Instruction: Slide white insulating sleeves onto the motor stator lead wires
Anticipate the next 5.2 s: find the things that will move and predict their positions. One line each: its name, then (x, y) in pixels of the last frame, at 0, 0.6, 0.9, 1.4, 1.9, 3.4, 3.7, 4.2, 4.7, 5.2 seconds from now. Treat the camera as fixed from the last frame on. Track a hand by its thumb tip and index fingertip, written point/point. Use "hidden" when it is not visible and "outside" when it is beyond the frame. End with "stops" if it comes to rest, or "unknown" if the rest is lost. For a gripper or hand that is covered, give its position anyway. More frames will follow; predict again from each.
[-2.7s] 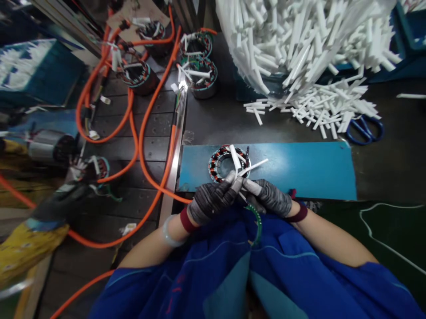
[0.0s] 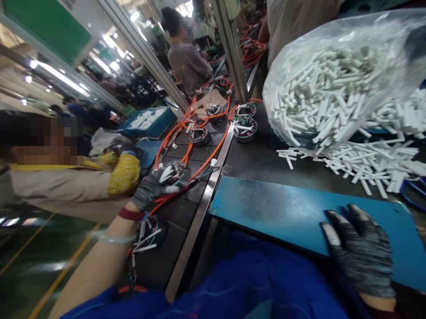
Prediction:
motor stator with orange cable: (173, 175) (264, 196) (262, 197) (256, 197) (256, 197) (253, 193) stops
white insulating sleeve: hidden hidden hidden hidden hidden hidden (303, 183) (280, 196) (271, 200) (269, 203)
left hand: (185, 179)/(174, 172) (254, 215)/(266, 186) (260, 196)/(260, 192) (247, 197)/(256, 197) (250, 191)/(256, 196) (266, 218)/(268, 195) (250, 210)/(250, 197) (239, 206)/(253, 200) (245, 205)/(255, 198) (243, 206)/(258, 201)
right hand: (325, 224)/(330, 212) (318, 218)/(317, 208) (278, 208)/(266, 193) (268, 204)/(254, 189) (259, 196)/(257, 192) (331, 160)/(326, 156) (307, 183)/(304, 179) (280, 200)/(276, 193) (274, 203)/(268, 199) (277, 195)/(274, 218)

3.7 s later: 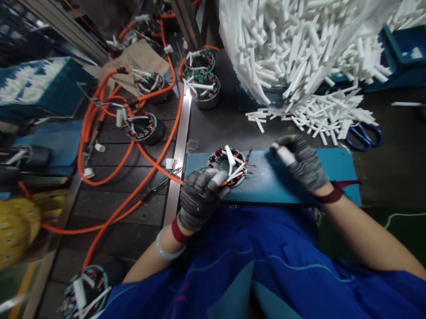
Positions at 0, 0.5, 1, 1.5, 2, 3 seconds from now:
white insulating sleeve: (276, 146) (256, 164) (247, 170) (246, 174) (250, 170) (259, 162)
left hand: (227, 185)/(225, 172) (215, 185)/(230, 175) (221, 182)/(230, 172) (219, 184)/(234, 174) unknown
right hand: (280, 145)/(277, 142) (256, 168)/(251, 161) (251, 173)/(244, 170) (254, 163)/(252, 187) (243, 169)/(240, 168) (282, 164)/(283, 156)

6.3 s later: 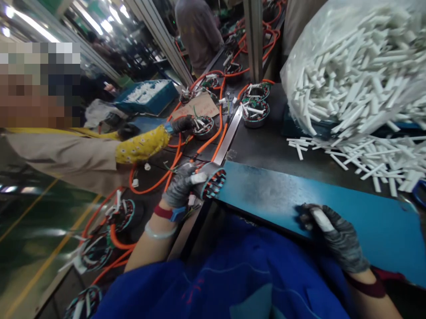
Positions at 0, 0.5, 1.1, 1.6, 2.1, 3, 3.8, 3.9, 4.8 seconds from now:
motor stator with orange cable: hidden (288, 186) (275, 195) (260, 185) (260, 185) (260, 188) (257, 185) (257, 178) (260, 184)
right hand: (312, 210)/(302, 209) (305, 217)/(310, 203) (273, 214)/(272, 198) (285, 194)/(283, 178) (281, 185)/(269, 172) (270, 188)/(268, 181) (270, 195)/(274, 190) (277, 183)/(279, 177) (266, 208)/(261, 207)

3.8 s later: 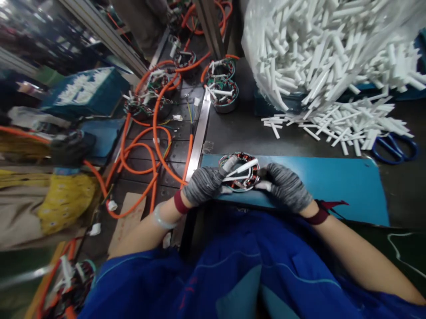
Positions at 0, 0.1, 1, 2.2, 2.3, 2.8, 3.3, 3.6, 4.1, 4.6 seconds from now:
motor stator with orange cable: (240, 173) (238, 166) (242, 171) (252, 169) stops
white insulating sleeve: hidden hidden hidden (305, 130) (298, 145) (274, 172) (270, 172) (278, 170) stops
white insulating sleeve: hidden hidden hidden hidden hidden hidden hidden hidden (309, 162) (285, 182)
left hand: (233, 186)/(234, 160) (239, 186)/(234, 154) (239, 194)/(244, 181) (253, 192)/(255, 178) (251, 191)/(256, 183) (247, 189)/(256, 181) (253, 187)/(264, 173) (251, 187)/(262, 172) (252, 191)/(261, 175) (253, 190)/(257, 180)
right hand: (254, 180)/(257, 174) (259, 167)/(260, 160) (251, 196)/(247, 195) (298, 143)/(299, 136) (296, 153)/(298, 144) (281, 172)/(274, 168) (272, 171)/(274, 178) (285, 148)/(287, 158) (309, 162)/(301, 154) (279, 186)/(277, 177)

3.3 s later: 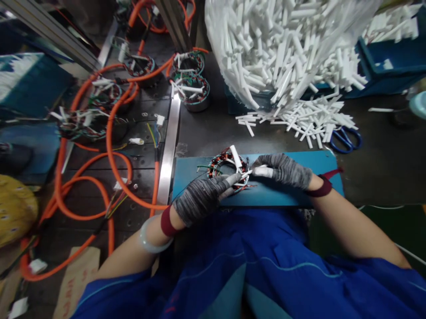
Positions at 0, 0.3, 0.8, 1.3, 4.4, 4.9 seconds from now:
motor stator with orange cable: (228, 170) (228, 171) (229, 172) (229, 171) outside outside
white insulating sleeve: hidden hidden (281, 160) (262, 181) hidden hidden
left hand: (232, 189)/(242, 174) (231, 189)/(240, 173) (231, 194)/(239, 177) (232, 192)/(236, 182) (106, 161)/(88, 148) unknown
right hand: (248, 172)/(252, 177) (260, 147)/(263, 156) (281, 159)/(274, 152) (257, 186)/(254, 177) unknown

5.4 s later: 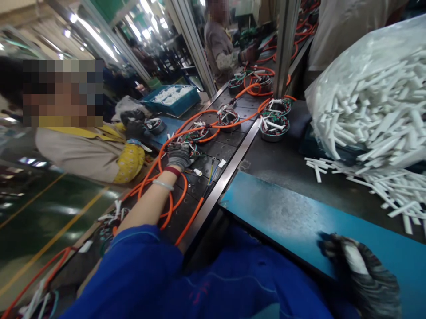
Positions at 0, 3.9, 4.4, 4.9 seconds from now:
motor stator with orange cable: (184, 152) (249, 176) stops
motor stator with green wires: (274, 128) (264, 109) (258, 95) (258, 95)
left hand: (196, 159)/(192, 149) (260, 113)/(255, 109) unknown

